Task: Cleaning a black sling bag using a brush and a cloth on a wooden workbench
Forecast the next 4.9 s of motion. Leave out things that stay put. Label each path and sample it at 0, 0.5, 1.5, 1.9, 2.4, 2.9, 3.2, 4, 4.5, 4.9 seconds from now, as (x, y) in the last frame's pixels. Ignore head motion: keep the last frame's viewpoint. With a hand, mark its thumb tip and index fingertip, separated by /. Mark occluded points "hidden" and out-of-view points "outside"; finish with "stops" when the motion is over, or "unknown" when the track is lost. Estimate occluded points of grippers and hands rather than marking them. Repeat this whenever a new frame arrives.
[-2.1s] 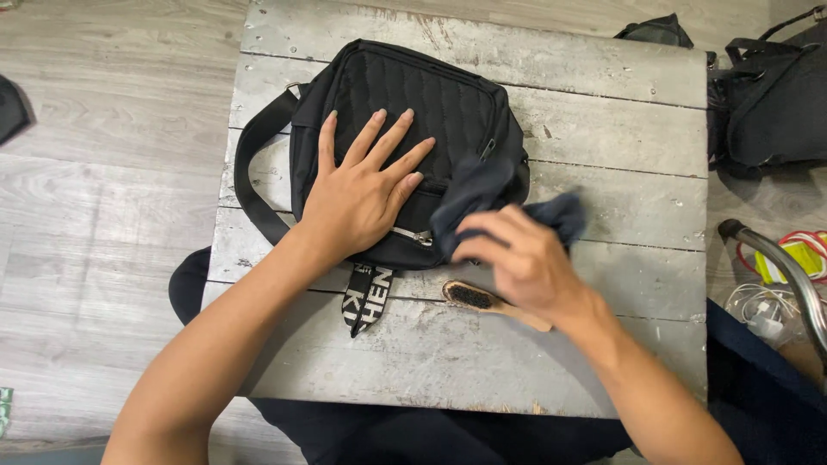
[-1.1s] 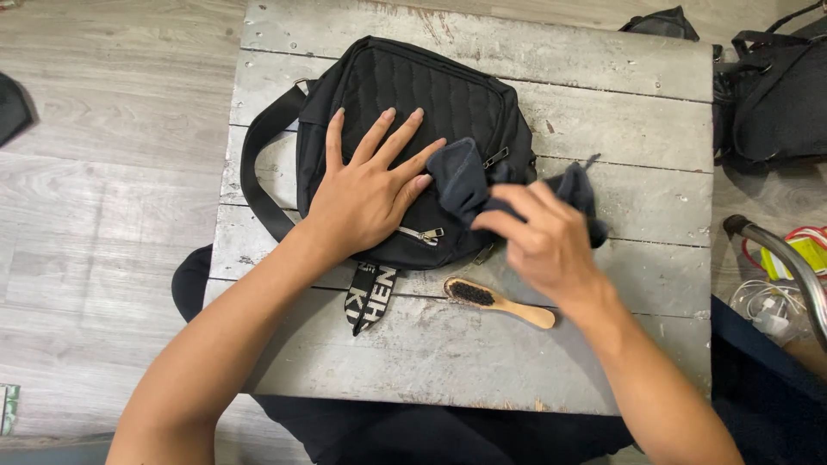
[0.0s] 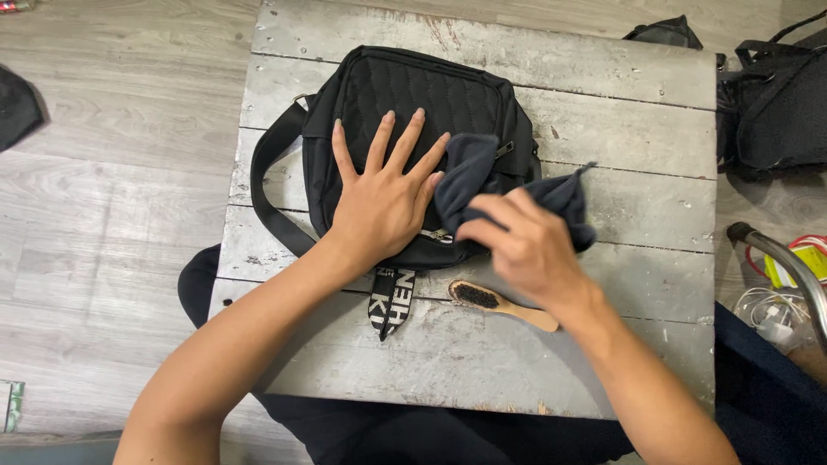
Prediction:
black quilted sling bag: (420, 155) (420, 158) (388, 182) (383, 183) stops
dark blue-grey cloth: (504, 191) (559, 152) (648, 162) (497, 128) (438, 154) (478, 153) (442, 169) (417, 222) (391, 293) (464, 152)
left hand: (438, 177)/(447, 137) (469, 191)/(471, 116) (404, 171)/(326, 103) (407, 155)/(416, 111) (406, 156)/(419, 115) stops
right hand: (501, 223)/(468, 233) (598, 188)/(581, 172) (748, 122)/(674, 99) (479, 115)/(501, 105) (431, 225)/(425, 160) (474, 164)/(483, 128) (488, 187)/(436, 168) (427, 238)/(405, 206) (421, 328)/(383, 301) (465, 174)/(455, 136)

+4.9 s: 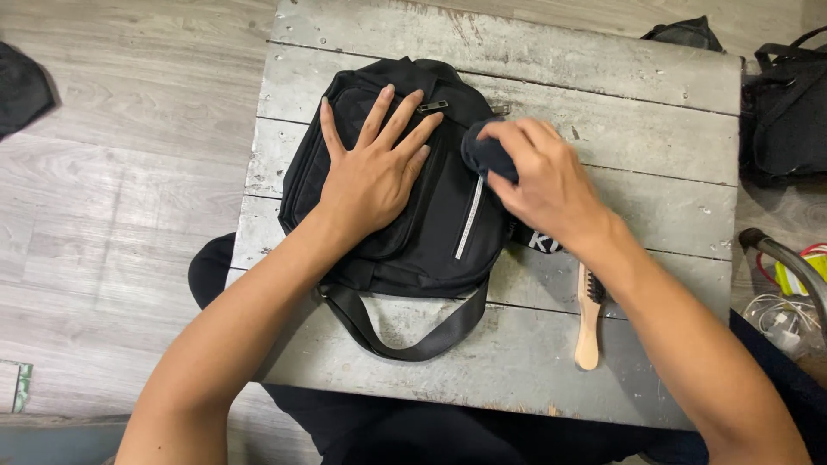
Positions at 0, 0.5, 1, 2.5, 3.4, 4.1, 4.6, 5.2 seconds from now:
black quilted sling bag: (401, 180) (404, 179) (405, 178) (384, 182) (398, 156) stops
dark blue-grey cloth: (488, 150) (420, 256) (525, 179) (658, 159) stops
wooden-handled brush: (589, 314) (589, 314) (589, 314) (529, 216) (451, 276) (454, 268) (432, 290) (459, 251)
left hand: (425, 151)/(441, 114) (431, 154)/(445, 112) (431, 151)/(445, 114) (417, 235)/(444, 175) (451, 167)/(433, 142) stops
right hand: (487, 171)/(480, 133) (437, 289)/(411, 260) (521, 198)/(512, 176) (543, 227)/(527, 202) (457, 301)/(458, 265) (462, 293)/(466, 261) (447, 305)/(440, 275) (469, 278)/(472, 247)

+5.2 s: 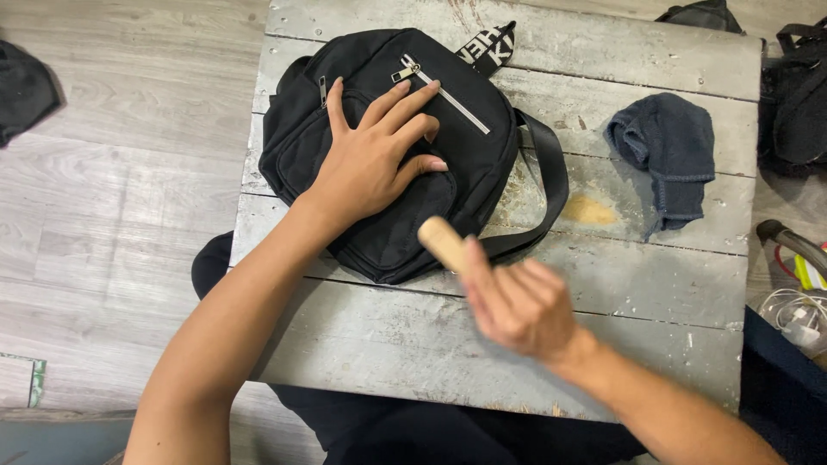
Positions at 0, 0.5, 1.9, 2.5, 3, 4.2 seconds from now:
black quilted sling bag: (389, 152) (392, 153) (396, 153) (406, 152) (406, 156) (413, 176)
wooden-handled brush: (451, 251) (410, 295) (502, 219) (445, 280) (498, 214) (508, 210)
left hand: (445, 161)/(432, 134) (451, 162)/(433, 134) (474, 183)/(464, 182) (450, 166)/(449, 178) (441, 163)/(444, 180) (434, 185)/(437, 203)
right hand: (467, 276)/(469, 244) (431, 314)/(423, 282) (519, 252)/(511, 212) (480, 290)/(463, 264) (521, 247)/(518, 212) (532, 239)/(529, 201)

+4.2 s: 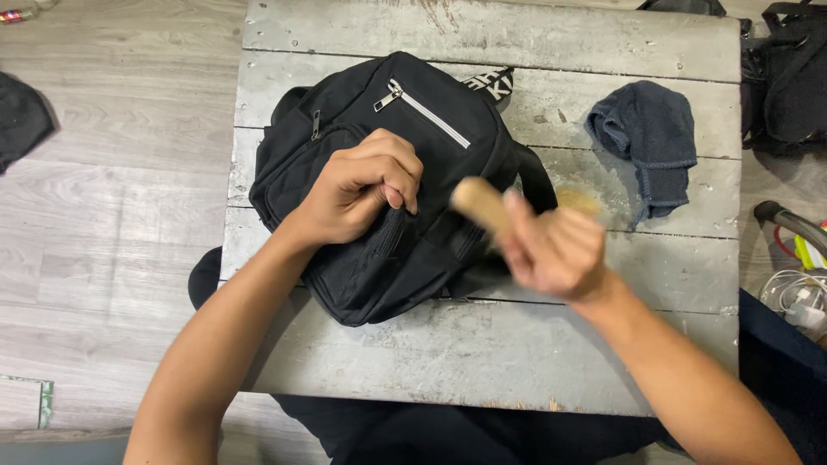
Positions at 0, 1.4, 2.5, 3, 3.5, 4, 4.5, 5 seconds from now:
dark blue-grey cloth: (646, 138) (646, 138) (646, 138) (646, 138) (646, 138) (646, 138) (637, 108) (517, 192)
wooden-handled brush: (487, 211) (418, 290) (543, 163) (453, 264) (606, 110) (567, 133) (563, 148) (563, 148)
left hand: (404, 193)/(411, 209) (396, 173)/(404, 192) (403, 192)/(410, 212) (394, 188)/(405, 208) (394, 182)/(402, 202) (403, 183)/(407, 209) (405, 184)/(408, 207) (412, 192)/(414, 214)
right hand: (512, 239)/(507, 201) (453, 296)/(437, 270) (548, 199)/(556, 150) (483, 286)/(471, 245) (606, 151)/(627, 107) (565, 157)/(584, 122) (633, 126)/(656, 77) (519, 188)/(515, 167)

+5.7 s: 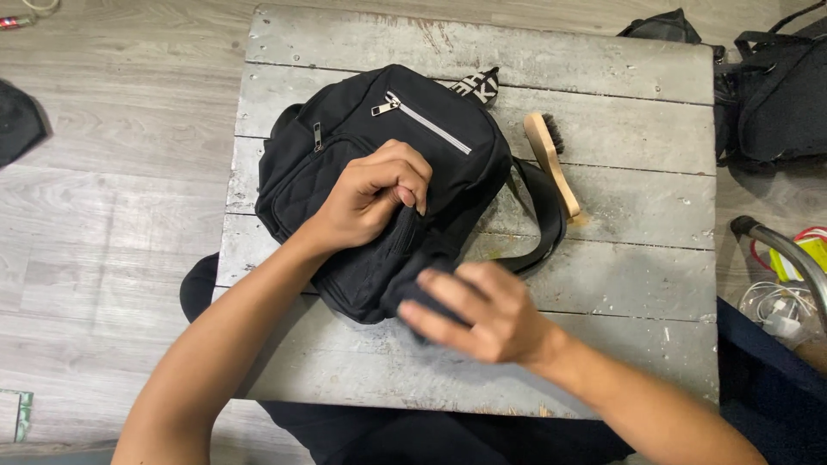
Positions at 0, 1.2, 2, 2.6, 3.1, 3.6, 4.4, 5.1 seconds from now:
black quilted sling bag: (381, 191) (381, 191) (381, 189) (382, 190) (344, 169) (370, 105) (448, 213) (478, 188)
dark blue-grey cloth: (424, 294) (656, 144) (631, 149) (640, 158) stops
wooden-handled brush: (552, 161) (552, 161) (552, 161) (565, 157) (563, 154) (630, 136) (480, 342) (543, 266)
left hand: (417, 191)/(421, 210) (426, 194)/(427, 216) (471, 275)/(456, 200) (477, 273)/(468, 270) (424, 220)/(420, 235) (241, 95)/(175, 123) (427, 232)/(437, 157) (325, 167)/(284, 102)
right hand: (426, 316)/(405, 311) (671, 144)/(666, 121) (584, 169)/(590, 170) (572, 179)/(584, 180) (573, 176)/(584, 180) (603, 170)/(616, 155) (477, 305)/(510, 310) (561, 249)/(579, 258)

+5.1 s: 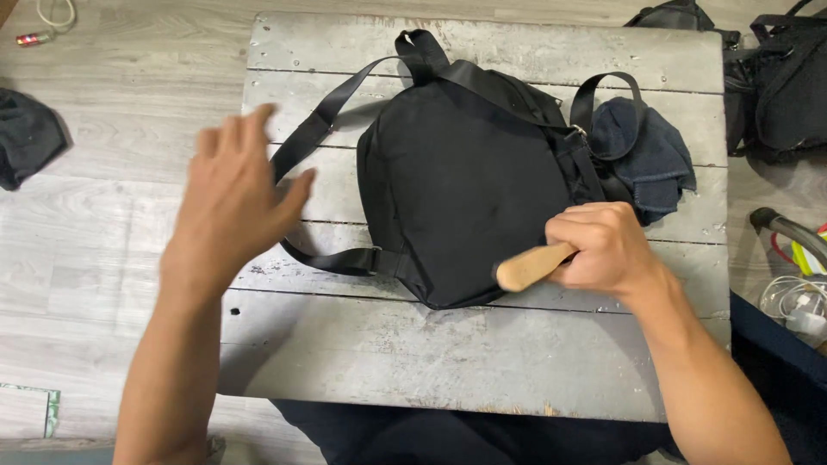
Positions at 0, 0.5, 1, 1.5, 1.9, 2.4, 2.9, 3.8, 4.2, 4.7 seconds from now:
black quilted sling bag: (472, 187) (465, 199) (440, 230) (428, 241) (435, 250) (484, 274) (483, 277) (474, 294) stops
wooden-handled brush: (538, 265) (557, 183) (554, 239) (502, 296) (489, 249) (455, 193) (412, 229) (405, 283) (403, 304) (427, 213)
left hand: (315, 172)/(273, 110) (418, 144)/(368, 127) (398, 171)/(369, 126) (359, 90)/(362, 143) (390, 155)/(366, 158) (417, 176)/(400, 182) (414, 177)/(406, 183) (420, 187)/(407, 191) stops
right hand: (557, 246)/(574, 256) (552, 190)/(586, 197) (542, 209)/(570, 240) (481, 277)/(539, 277) (482, 272)/(526, 248) (476, 223)/(482, 203) (442, 254)/(419, 220) (440, 300)/(418, 273) (440, 321)/(412, 296) (450, 239)/(431, 205)

